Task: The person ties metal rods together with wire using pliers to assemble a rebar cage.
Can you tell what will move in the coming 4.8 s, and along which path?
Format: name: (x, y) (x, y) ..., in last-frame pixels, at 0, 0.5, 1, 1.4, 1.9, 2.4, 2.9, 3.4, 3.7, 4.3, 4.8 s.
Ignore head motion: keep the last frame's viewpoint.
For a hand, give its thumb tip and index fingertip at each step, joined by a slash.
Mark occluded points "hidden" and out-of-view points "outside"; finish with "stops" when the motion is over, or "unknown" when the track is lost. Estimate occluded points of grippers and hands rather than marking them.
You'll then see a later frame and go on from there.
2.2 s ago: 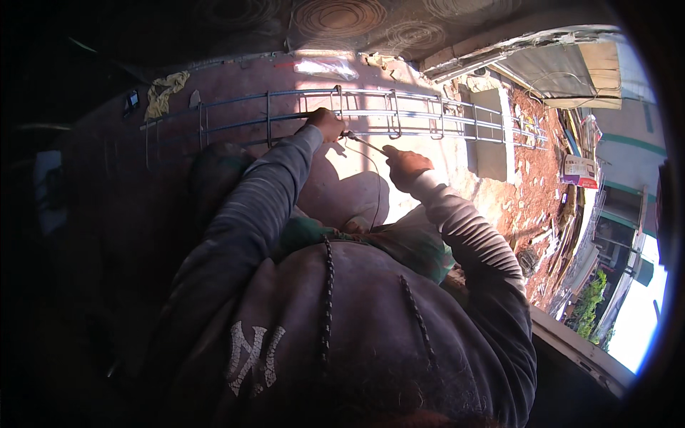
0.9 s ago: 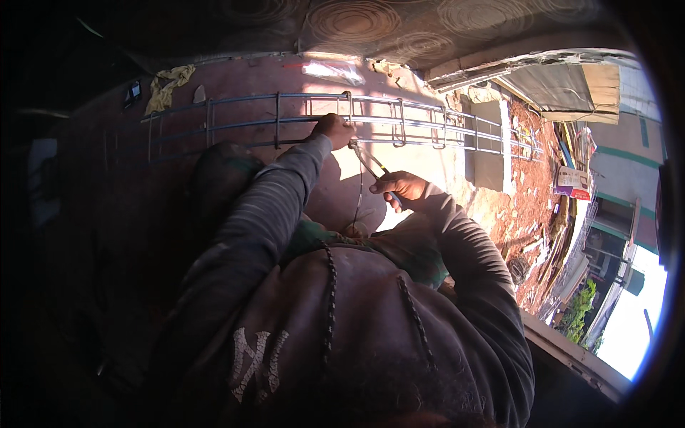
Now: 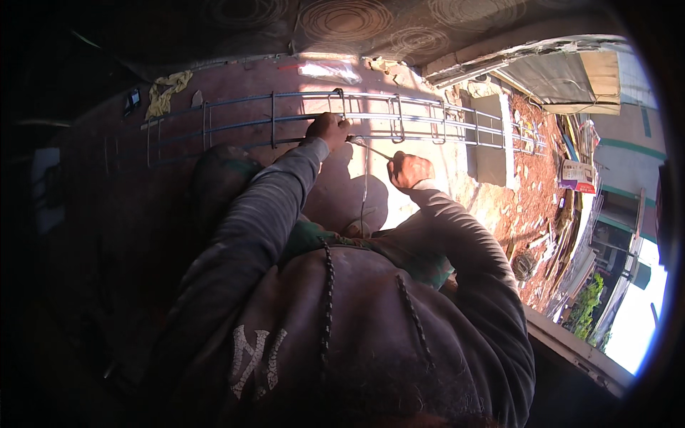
blue-handled steel pliers: (374, 150) (368, 160) (373, 154) (367, 161) (372, 159) (372, 163) (365, 160) (368, 166) (372, 173) (405, 157) (398, 144)
thin tie wire: (366, 184) (375, 192) (383, 170) hidden hidden hidden hidden hidden hidden hidden hidden
left hand: (350, 122)/(339, 130) (351, 122)/(338, 130) (353, 123)/(340, 133) (352, 126)/(341, 129) (352, 123)/(339, 132) (351, 123)/(338, 131) (350, 124)/(337, 131) (350, 123)/(335, 131) (349, 123)/(335, 132) (345, 144)/(329, 135) (343, 144)/(330, 142)
right hand: (392, 162)/(400, 165) (375, 180)/(380, 182) (386, 166)/(407, 167) (380, 167)/(384, 191) (385, 178)/(401, 176) (386, 168)/(392, 183) (376, 184)/(381, 184) (380, 188)/(370, 186) (378, 181)/(368, 181) (400, 184)/(400, 164) (397, 174)/(398, 151)

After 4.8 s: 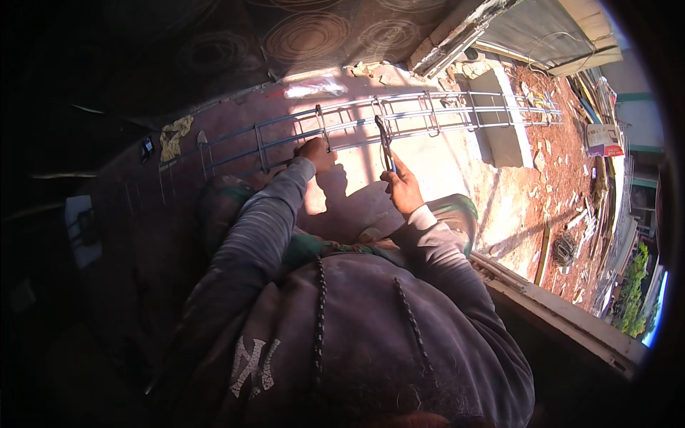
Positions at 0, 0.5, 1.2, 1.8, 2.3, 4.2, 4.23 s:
blue-handled steel pliers: (385, 144) (353, 139) (345, 157) (378, 152) (413, 123) (391, 105) (391, 105)
thin tie wire: hidden (351, 147) (354, 159) (352, 146) (329, 146) (321, 129) (321, 127)
left hand: (336, 157)/(325, 157) (351, 131)/(347, 131) (338, 139)/(338, 131) (342, 148)/(337, 146) (328, 141)/(325, 140) (316, 100)/(320, 107) (317, 99)/(320, 106)
right hand: (389, 175)/(388, 152) (365, 176)/(364, 152) (365, 137)/(357, 141) (395, 130)/(390, 130) (409, 109)/(411, 98) (329, 152)/(327, 148) (329, 150)/(327, 146)

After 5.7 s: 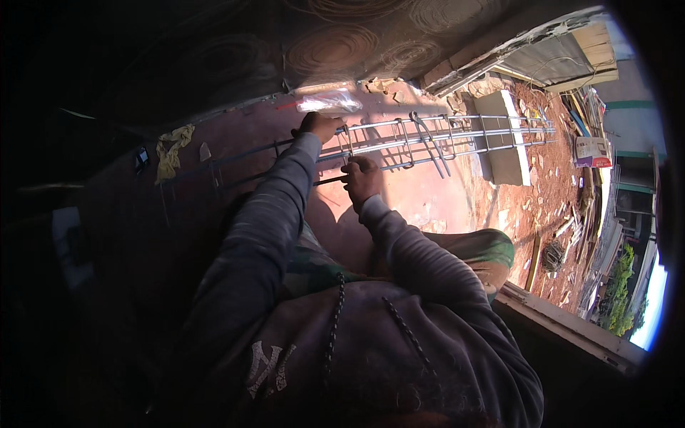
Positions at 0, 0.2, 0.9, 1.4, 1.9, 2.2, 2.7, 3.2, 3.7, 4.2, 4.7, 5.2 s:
thin tie wire: (347, 148) (350, 144) (347, 130) (348, 117) (341, 124) (347, 129) (348, 129) (344, 128) (348, 123) (342, 121) (344, 120) (344, 89)
right hand: (352, 163)/(346, 163) (354, 161)/(350, 161) (346, 137)/(347, 139) (347, 113)/(352, 111) (344, 122)/(351, 115) (345, 130)/(346, 130) (358, 138)/(355, 131) (347, 130)/(353, 130) (351, 121)/(349, 116) (342, 115)/(343, 113) (344, 118)/(350, 123) (433, 132)/(444, 115)

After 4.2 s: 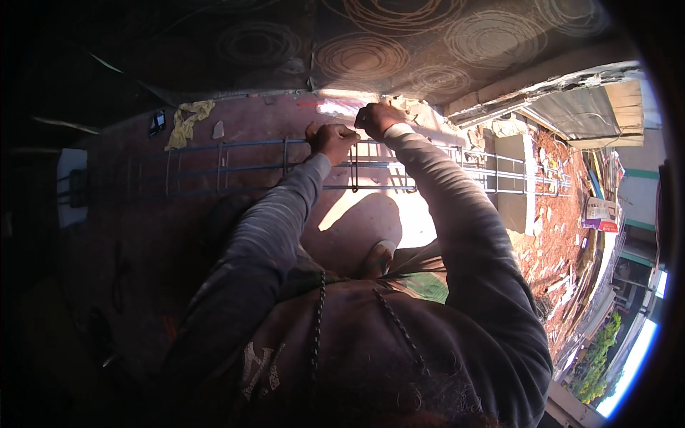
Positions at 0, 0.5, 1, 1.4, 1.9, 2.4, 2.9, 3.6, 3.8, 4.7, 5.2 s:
blue-handled steel pliers: (440, 163) (440, 163) (440, 163) (438, 161) (385, 134) (357, 118) (342, 120) (336, 128) (337, 120) (339, 122) (336, 143)
thin tie wire: (356, 129) (359, 129) (364, 98) (364, 98) (364, 98) (369, 97) (359, 110) hidden hidden hidden hidden
left hand: (359, 138)/(352, 139) (360, 136)/(354, 137) (359, 130)/(355, 134) (364, 149)/(349, 132) (363, 145)/(352, 134) (367, 146)/(357, 137) stops
right hand: (359, 124)/(360, 122) (360, 127)/(365, 134) (445, 160)/(460, 146) (447, 179)/(452, 173) (417, 120)/(412, 118) (411, 99)/(377, 93) (396, 106)/(390, 90) (406, 117)/(397, 99) (396, 108)/(388, 87) (399, 113)/(399, 90) (402, 131)/(429, 133)

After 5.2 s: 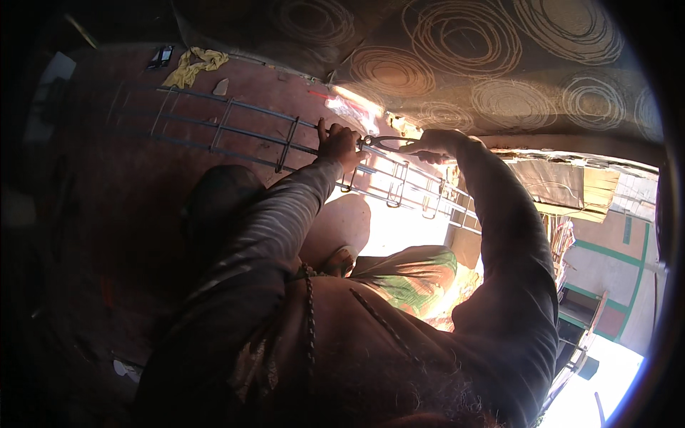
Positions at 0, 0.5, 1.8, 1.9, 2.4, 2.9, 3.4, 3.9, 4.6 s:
blue-handled steel pliers: (393, 143) (393, 133) (392, 134) (393, 135) (391, 143) (390, 138) (393, 133) (397, 166) (399, 166)
thin tie wire: hidden hidden (382, 108) (383, 108) hidden hidden hidden (387, 125) hidden
left hand: (365, 156)/(357, 140) (365, 154)/(358, 138) (365, 154)/(357, 140) (365, 154)/(356, 141) (367, 155)/(359, 140) (366, 154)/(360, 137) (363, 153)/(357, 136) (378, 125)/(387, 128) (358, 121)/(361, 120)
right hand: (405, 150)/(427, 160) (409, 140)/(419, 122) (406, 141)/(416, 124) (403, 141)/(420, 130) (408, 160)/(418, 148) (405, 144)/(420, 140) (409, 157)/(407, 154) (395, 181)/(379, 180) (382, 185)/(394, 170)

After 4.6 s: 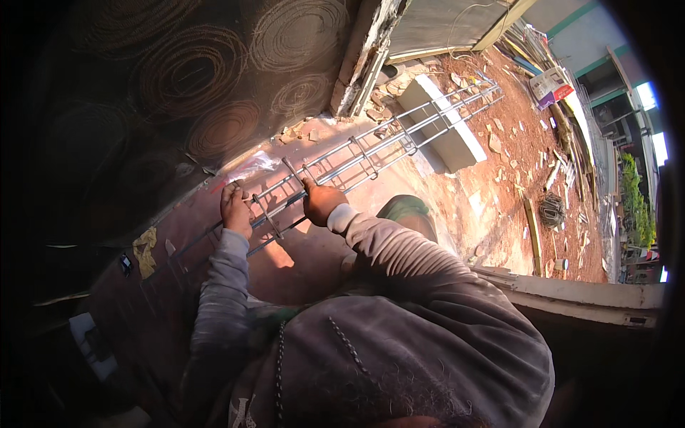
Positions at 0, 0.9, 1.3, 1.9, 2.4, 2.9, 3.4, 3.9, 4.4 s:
blue-handled steel pliers: (299, 179) (307, 190) stops
thin tie wire: hidden (261, 211) (261, 213) (262, 203) (260, 204) (258, 205) (261, 212) (260, 122) hidden
left hand: (240, 186)/(243, 182) (241, 181)/(249, 181) (240, 181)/(245, 182) (239, 173)/(249, 175) (234, 179)/(240, 180) (210, 202)/(219, 199) (174, 248)/(178, 253) (180, 251)/(171, 252) (185, 250)/(176, 254)
right hand: (306, 203)/(307, 179) (268, 222)/(270, 232) (268, 223)/(270, 225) (281, 224)/(281, 216) (280, 234)/(275, 219) (258, 225)/(258, 223) (262, 212)/(262, 217) (280, 162)/(270, 160) (397, 263)/(401, 260)

